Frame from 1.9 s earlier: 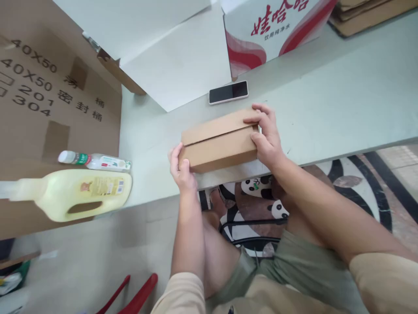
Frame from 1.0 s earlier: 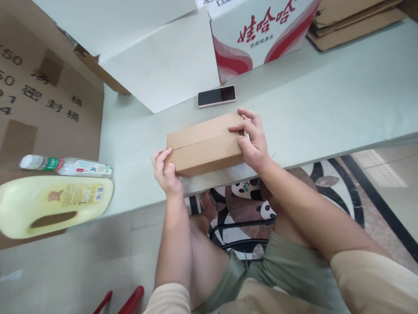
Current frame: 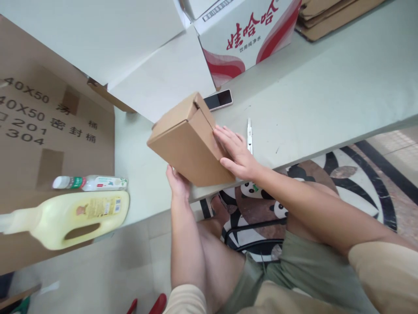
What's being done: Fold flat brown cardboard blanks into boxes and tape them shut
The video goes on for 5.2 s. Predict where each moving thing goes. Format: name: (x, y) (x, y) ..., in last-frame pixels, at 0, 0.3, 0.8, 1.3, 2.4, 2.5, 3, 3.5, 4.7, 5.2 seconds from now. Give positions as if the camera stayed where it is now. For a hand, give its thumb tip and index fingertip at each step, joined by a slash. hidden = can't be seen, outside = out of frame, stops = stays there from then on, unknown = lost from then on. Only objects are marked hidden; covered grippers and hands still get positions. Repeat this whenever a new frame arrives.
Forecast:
small brown cardboard box: (189, 144) (189, 144) (189, 143) (199, 143) (193, 158) (193, 158) (197, 155) (196, 153) (193, 147) (193, 146)
white utility knife: (250, 136) (250, 136) (250, 136) (250, 136) (240, 141) (239, 143) (246, 124) (199, 159) (198, 175) (207, 176)
left hand: (168, 161)/(185, 155) (185, 171)/(189, 158) (177, 161)/(188, 154) (188, 160)/(182, 150) (177, 178)/(184, 163) (177, 179)/(183, 163) (187, 181)/(196, 162) (202, 182)/(208, 162) stops
right hand: (218, 162)/(210, 132) (220, 165)/(213, 135) (220, 170)/(206, 149) (218, 167)/(206, 155) (243, 154)/(240, 143) (240, 153)/(236, 142) (240, 122)/(241, 117) (201, 147)/(196, 146) (201, 164)/(204, 166) (203, 160)/(206, 164)

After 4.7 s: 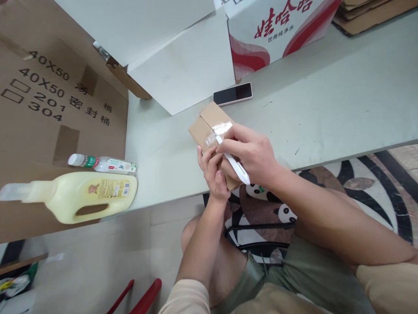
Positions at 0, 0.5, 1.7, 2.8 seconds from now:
small brown cardboard box: (212, 135) (213, 135) (218, 144) (211, 145)
white utility knife: (232, 160) (238, 163) (271, 169) (265, 123)
left hand: (220, 171)/(229, 154) (220, 171)/(227, 152) (217, 170)/(225, 154) (198, 168)/(194, 158)
right hand: (221, 154)/(222, 157) (222, 150)/(224, 155) (239, 151)/(237, 163) (250, 143)/(243, 142)

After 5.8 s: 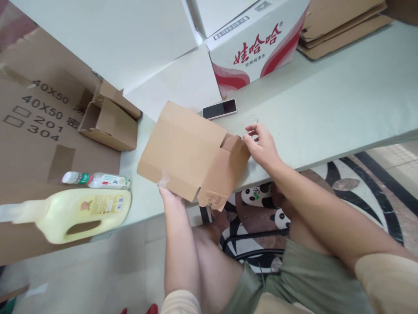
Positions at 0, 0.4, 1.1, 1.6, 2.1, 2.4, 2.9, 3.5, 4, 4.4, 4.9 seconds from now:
small brown cardboard box: (191, 155) (190, 159) (218, 153) (369, 100) (328, 12) stops
white utility knife: (253, 136) (253, 136) (253, 136) (253, 136) (253, 136) (253, 136) (246, 146) (250, 140) (254, 135) stops
small brown cardboard box: (110, 125) (110, 125) (110, 125) (110, 125) (110, 125) (110, 125) (110, 125) (114, 133) (125, 136) (185, 154) (218, 155)
right hand: (244, 136)/(245, 132) (231, 138)/(239, 152) (243, 164)/(248, 169) (396, 167)/(416, 173) (368, 78)/(347, 96) (319, 115)/(309, 137) (231, 134)/(233, 149) (109, 147)/(111, 143) (119, 146)/(121, 143) (183, 168)/(190, 161) (240, 154)/(237, 142)

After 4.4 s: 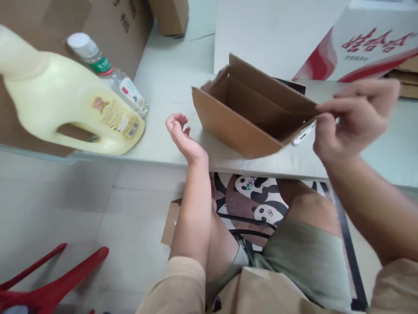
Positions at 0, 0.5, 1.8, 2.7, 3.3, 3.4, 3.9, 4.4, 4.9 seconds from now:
small brown cardboard box: (251, 109) (279, 130) (304, 159) (295, 160) (303, 159) (304, 160) (286, 126) (284, 138) (290, 145)
left hand: (170, 120)/(186, 120) (249, 118)/(251, 118) (312, 165)/(282, 163) (305, 166)/(283, 143) (335, 195)/(333, 140) (331, 194)/(340, 142) (331, 161)/(307, 114) (297, 142)/(287, 146) (308, 115)/(301, 97)
right hand: (314, 115)/(303, 114) (332, 138)/(332, 124) (369, 160)/(352, 150) (373, 162)/(356, 156) (373, 159)/(358, 159) (376, 159)/(359, 156) (353, 152)/(339, 139) (373, 168)/(344, 148) (347, 166)/(327, 146)

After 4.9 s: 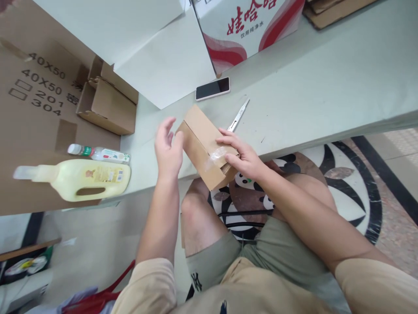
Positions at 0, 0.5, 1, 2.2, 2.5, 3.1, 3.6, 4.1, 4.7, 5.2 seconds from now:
white utility knife: (238, 116) (238, 116) (254, 118) (266, 124) (246, 156) (216, 172) (218, 176) (221, 170) (227, 175) (226, 171)
small brown cardboard box: (206, 148) (214, 152) (216, 151) (216, 145) stops
left hand: (184, 131)/(177, 119) (198, 124)/(198, 110) (200, 123)/(199, 110) stops
right hand: (222, 157)/(213, 143) (235, 130)/(229, 124) (252, 132)/(250, 129) (261, 123)/(257, 120) (270, 164)/(267, 172) (248, 197)/(244, 209) (241, 211)/(242, 221) (242, 206)/(242, 218) (245, 215)/(247, 227) (242, 212)/(244, 224)

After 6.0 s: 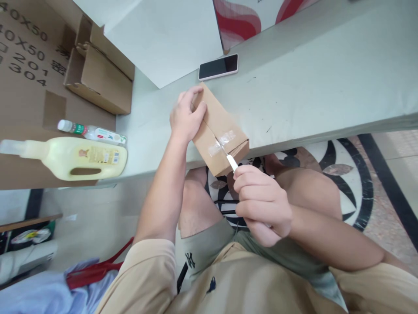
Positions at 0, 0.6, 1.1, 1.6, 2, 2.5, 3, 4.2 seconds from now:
white utility knife: (233, 164) (231, 161) (232, 159) (257, 170) (299, 114) (278, 117) (271, 105) (268, 117)
left hand: (204, 103)/(202, 91) (203, 105)/(203, 91) (204, 103)/(203, 92) (204, 100)/(200, 88) (203, 100)/(200, 92) (203, 101)/(200, 92) (203, 101)/(199, 92) (198, 101)/(185, 86)
right hand: (244, 211)/(245, 224) (243, 207)/(245, 220) (245, 200)/(248, 214) (294, 233)/(287, 247) (326, 106)/(324, 112) (294, 101)/(294, 109) (276, 109)/(279, 101) (242, 131)/(233, 131)

